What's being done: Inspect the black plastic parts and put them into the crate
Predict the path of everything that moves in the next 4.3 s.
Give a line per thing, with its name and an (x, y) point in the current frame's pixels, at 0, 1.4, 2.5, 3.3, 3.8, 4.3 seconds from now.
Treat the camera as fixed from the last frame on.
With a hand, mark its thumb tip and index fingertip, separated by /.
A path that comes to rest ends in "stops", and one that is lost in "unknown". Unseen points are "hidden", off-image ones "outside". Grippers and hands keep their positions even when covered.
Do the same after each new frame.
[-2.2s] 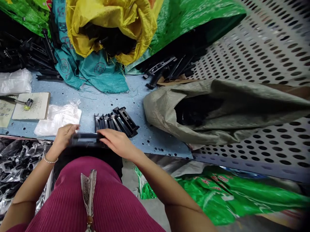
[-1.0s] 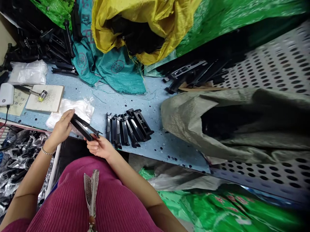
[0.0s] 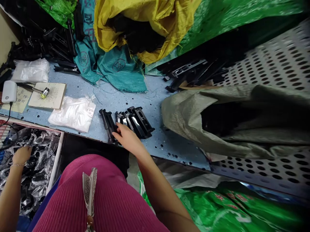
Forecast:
black plastic part set: (109, 126) (87, 123) hidden hidden hidden hidden
black plastic part set: (122, 121) (122, 121) (117, 124) (93, 106) (94, 110) (94, 122)
left hand: (38, 142)/(36, 146) (70, 116)/(77, 104) unknown
right hand: (113, 132)/(113, 125) (93, 130)/(90, 132) (118, 132)/(116, 130) (93, 115)/(90, 115) (92, 116)/(90, 117) (95, 127)/(89, 131)

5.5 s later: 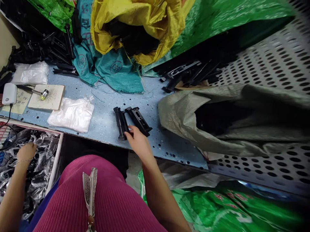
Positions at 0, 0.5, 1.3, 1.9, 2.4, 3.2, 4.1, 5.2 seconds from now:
black plastic part set: (121, 123) (106, 113) (89, 124) (31, 162) hidden hidden hidden hidden
black plastic part set: (139, 121) (139, 121) (139, 121) (139, 121) (125, 118) (117, 115) (93, 119) outside
small clear plastic bag: hidden (81, 117) (79, 117) (30, 162) hidden hidden hidden hidden
small clear plastic bag: hidden hidden hidden hidden hidden (82, 119) (91, 118) outside
left hand: (41, 143)/(39, 146) (81, 116)/(80, 119) (75, 119)/(81, 109) (35, 162)/(36, 162) (36, 149)/(34, 154) (84, 119)/(78, 118) (90, 139)/(103, 132) (3, 180)/outside
right hand: (125, 132)/(126, 127) (107, 125)/(105, 124) (94, 132)/(91, 133) (122, 123)/(117, 117) (128, 126)/(123, 127) (119, 122)/(117, 122) (93, 126)/(92, 129) (92, 137)/(93, 134)

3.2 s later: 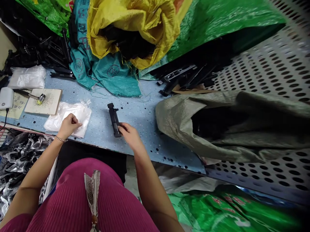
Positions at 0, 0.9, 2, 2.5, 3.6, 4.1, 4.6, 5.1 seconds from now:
black plastic part set: (114, 120) (89, 124) outside (6, 168) hidden hidden hidden hidden
yellow woven sack: (135, 30) (135, 30) (135, 30) (135, 30) (135, 30) (135, 30) outside hidden
small clear plastic bag: (79, 123) (87, 123) outside (7, 167) hidden hidden hidden hidden
left hand: (81, 123)/(76, 122) (87, 144)/(99, 138) outside (12, 162)/(10, 163) (116, 95)/(119, 94) (122, 86)/(126, 85) (125, 13)/(129, 26) outside
right hand: (116, 126)/(115, 126) (90, 131)/(89, 134) (89, 141)/(90, 138) (89, 140)/(90, 138) unknown

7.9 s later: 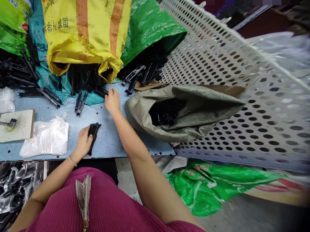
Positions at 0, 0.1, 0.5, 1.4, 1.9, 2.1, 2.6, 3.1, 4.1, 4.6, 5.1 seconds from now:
black plastic part set: (93, 138) (95, 140) (109, 139) stops
black plastic part set: (102, 92) (102, 92) (86, 115) (73, 124) (100, 142) stops
black plastic part set: (81, 103) (81, 103) (81, 103) (81, 103) (75, 109) (68, 123) (74, 125) (82, 137) (87, 138) stops
black plastic part set: hidden hidden hidden hidden hidden hidden (89, 90) (86, 85) (70, 115) (68, 119) (80, 138)
right hand: (104, 94)/(103, 95) (103, 93)/(105, 94) (91, 123)/(91, 122) (77, 135)/(81, 138) (70, 103)/(71, 106) (71, 123)/(70, 124) (79, 128)/(81, 132) (89, 89)/(90, 87) (77, 108)/(78, 106) (76, 129)/(79, 135) (75, 102)/(77, 100)

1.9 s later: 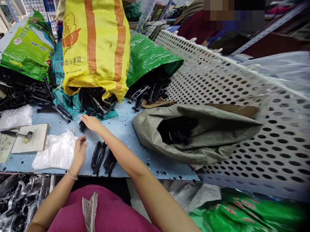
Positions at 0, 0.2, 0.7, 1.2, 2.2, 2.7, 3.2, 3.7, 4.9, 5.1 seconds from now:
black plastic part set: (84, 124) (78, 137) (84, 140) (90, 152) (96, 152) stops
black plastic part set: hidden hidden (98, 108) (96, 103) (81, 130) (79, 133) (89, 152) stops
black plastic part set: hidden hidden hidden hidden (85, 112) (85, 112) (85, 115) (89, 144) (86, 159) (83, 159)
left hand: (86, 140)/(85, 135) (76, 129)/(81, 130) (83, 129)/(89, 134) (90, 144)/(87, 136) (85, 132)/(78, 121) (81, 134)/(80, 128) (88, 148)/(84, 142) (88, 140)/(90, 133) (80, 156)/(82, 147) (74, 154)/(72, 153)
right hand: (81, 119)/(81, 121) (81, 137)/(80, 138) (88, 142)/(90, 146) (98, 106)/(99, 104) (87, 123)/(88, 122) (85, 143)/(88, 150) (85, 118)/(86, 115) (90, 134)/(94, 135) (89, 170)/(89, 157) (88, 165)/(87, 160)

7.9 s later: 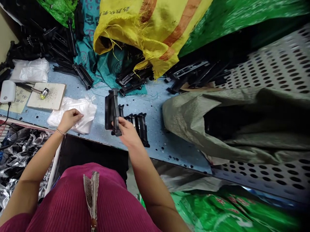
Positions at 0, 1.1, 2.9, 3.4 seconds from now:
black plastic part set: (122, 114) (122, 114) (122, 114) (117, 122)
black plastic part set: (113, 113) (88, 129) hidden hidden
small clear plastic bag: (81, 117) (85, 125) hidden hidden
left hand: (83, 116)/(79, 117) (78, 136)/(89, 127) unknown
right hand: (110, 120)/(108, 118) (89, 135)/(90, 136) (105, 133)/(101, 131) (115, 114)/(112, 114)

